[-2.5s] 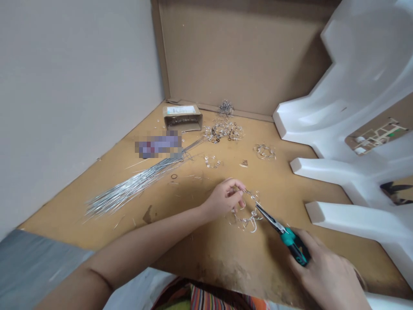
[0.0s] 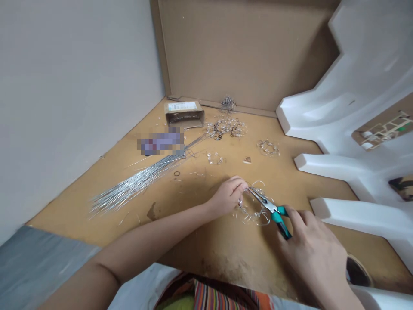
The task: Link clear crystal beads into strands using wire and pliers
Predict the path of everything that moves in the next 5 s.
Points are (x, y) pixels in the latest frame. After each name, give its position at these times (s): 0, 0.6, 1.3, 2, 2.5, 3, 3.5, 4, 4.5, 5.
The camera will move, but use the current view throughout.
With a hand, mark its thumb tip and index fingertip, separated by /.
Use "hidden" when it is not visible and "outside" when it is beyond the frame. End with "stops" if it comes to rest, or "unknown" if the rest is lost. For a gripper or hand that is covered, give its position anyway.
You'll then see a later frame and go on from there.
teal-handled needle-nose pliers: (278, 215) (277, 215) (277, 217) (277, 213) (274, 213) (292, 218) (281, 206) (312, 202) stops
wired clear crystal bead ornament: (252, 205) (254, 206) (254, 209) (254, 201) (254, 201) (245, 192) (247, 199) (246, 205) (255, 199) (249, 197)
left hand: (247, 185)/(247, 196) (247, 185)/(247, 196) (245, 186)/(246, 197) (244, 184)/(248, 192) (245, 185)/(250, 190) (238, 174)/(242, 181) (245, 178)/(247, 186) (249, 186)/(248, 193) (248, 190)/(256, 182) (250, 199)/(251, 190)
right hand: (282, 221)/(285, 210) (287, 221)/(287, 211) (281, 225)/(284, 217) (275, 221)/(280, 213) (274, 220)/(278, 211) (285, 222)/(288, 210) (277, 209)/(283, 200) (255, 193)/(253, 192) (266, 186)/(264, 190) (252, 206)/(250, 188)

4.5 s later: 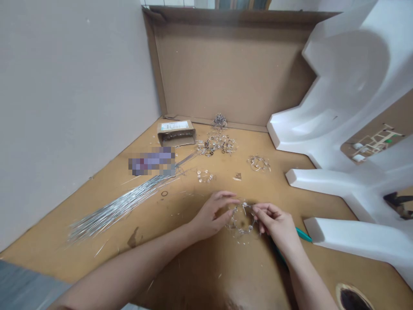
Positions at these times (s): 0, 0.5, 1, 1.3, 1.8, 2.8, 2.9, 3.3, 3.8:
wired clear crystal bead ornament: (242, 222) (237, 220) (236, 234) (236, 230) (240, 230) (238, 232) (238, 232) (239, 231) (239, 227)
left hand: (233, 212)/(242, 204) (238, 222)/(239, 212) (246, 226)/(239, 219) (246, 225)/(243, 217) (237, 240)/(252, 215) (242, 234)/(243, 217) (243, 237)/(246, 215) (243, 250)/(249, 214) (241, 239)/(248, 214)
right hand: (253, 207)/(253, 210) (239, 230)/(237, 209) (238, 230)/(239, 231) (239, 227)/(241, 231) (249, 222)/(249, 225) (239, 233)/(241, 225) (240, 232)/(243, 224) (242, 224)/(246, 222) (249, 227)/(240, 220)

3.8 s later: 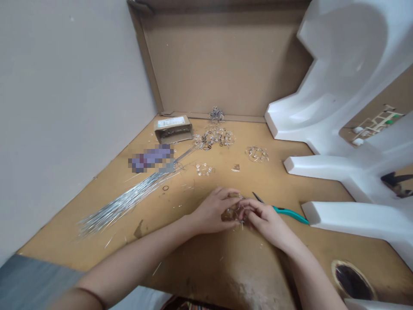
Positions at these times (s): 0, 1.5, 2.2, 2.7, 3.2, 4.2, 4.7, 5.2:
wired clear crystal bead ornament: (237, 214) (238, 210) (237, 205) (237, 202) (237, 203) (234, 196) (237, 195) (245, 206)
left hand: (240, 225)/(245, 202) (229, 209)/(231, 211) (231, 213)/(233, 209) (230, 205)/(232, 207) (237, 212)/(234, 209) (238, 203)/(233, 201) (236, 206)/(236, 200) (245, 221)/(245, 215)
right hand: (246, 213)/(238, 208) (247, 221)/(242, 209) (240, 214)/(240, 208) (239, 212)/(241, 204) (238, 213)/(240, 211) (240, 212)/(233, 207) (241, 205)/(252, 183) (233, 214)/(255, 181)

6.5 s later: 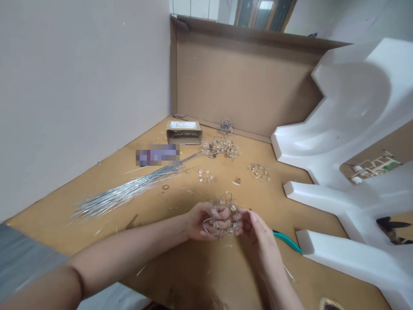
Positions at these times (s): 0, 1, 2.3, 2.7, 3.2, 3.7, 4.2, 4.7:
wired clear crystal bead ornament: (224, 215) (237, 222) (242, 229) (233, 216) (235, 219) (239, 229) (234, 235) (231, 239)
left hand: (218, 216)/(215, 217) (226, 224)/(226, 225) (245, 239)/(244, 242) (234, 226)/(238, 224) (236, 219)/(232, 224) (240, 233)/(241, 237) (231, 241)/(229, 240) (229, 237)/(225, 236)
right hand: (252, 215)/(240, 211) (224, 232)/(256, 201) (240, 228)/(250, 209) (240, 223)/(253, 208) (228, 222)/(245, 205) (238, 222)/(238, 222) (228, 224)/(225, 227) (230, 215)/(228, 225)

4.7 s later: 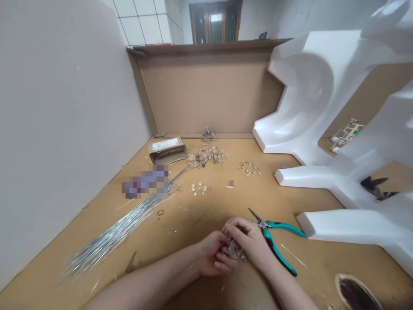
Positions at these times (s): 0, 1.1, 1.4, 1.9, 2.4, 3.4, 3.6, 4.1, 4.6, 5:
wired clear crystal bead ornament: (234, 247) (227, 229) (227, 225) (225, 221) (236, 236) (243, 232) (246, 231) stops
left hand: (233, 246)/(229, 246) (224, 231)/(220, 231) (225, 231)/(221, 230) (221, 224)/(216, 225) (238, 242)/(235, 245) (243, 242)/(247, 234) (242, 236)/(245, 231) (233, 237)/(236, 221) (248, 255)/(241, 213) (240, 248)/(246, 226)
right hand: (227, 223)/(229, 233) (236, 242)/(230, 238) (237, 240)/(232, 241) (242, 231)/(244, 218) (225, 241)/(230, 213) (246, 218)/(244, 217) (250, 216)/(248, 215) (247, 217)/(247, 211) (245, 214)/(242, 214) (245, 216)/(241, 214)

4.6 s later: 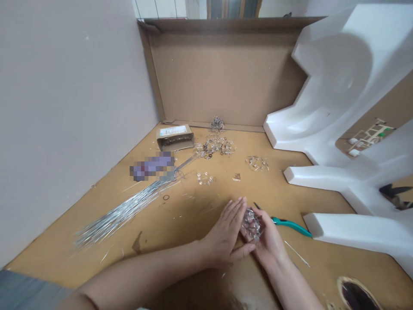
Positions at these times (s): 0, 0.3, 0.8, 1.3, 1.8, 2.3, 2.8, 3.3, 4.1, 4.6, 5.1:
wired clear crystal bead ornament: (250, 226) (253, 225) (252, 228) (247, 229) (246, 227) (235, 212) (239, 193) (250, 198) (250, 194) (247, 202) (246, 204)
left hand: (251, 247)/(248, 206) (245, 240)/(254, 220) (241, 237)/(256, 227) (236, 232)/(251, 229) (237, 231)/(245, 232) (233, 216)/(236, 210) (232, 192)/(235, 191) (239, 195)/(239, 184) (240, 200)/(243, 196) (240, 197)/(243, 187) (242, 192)/(243, 192)

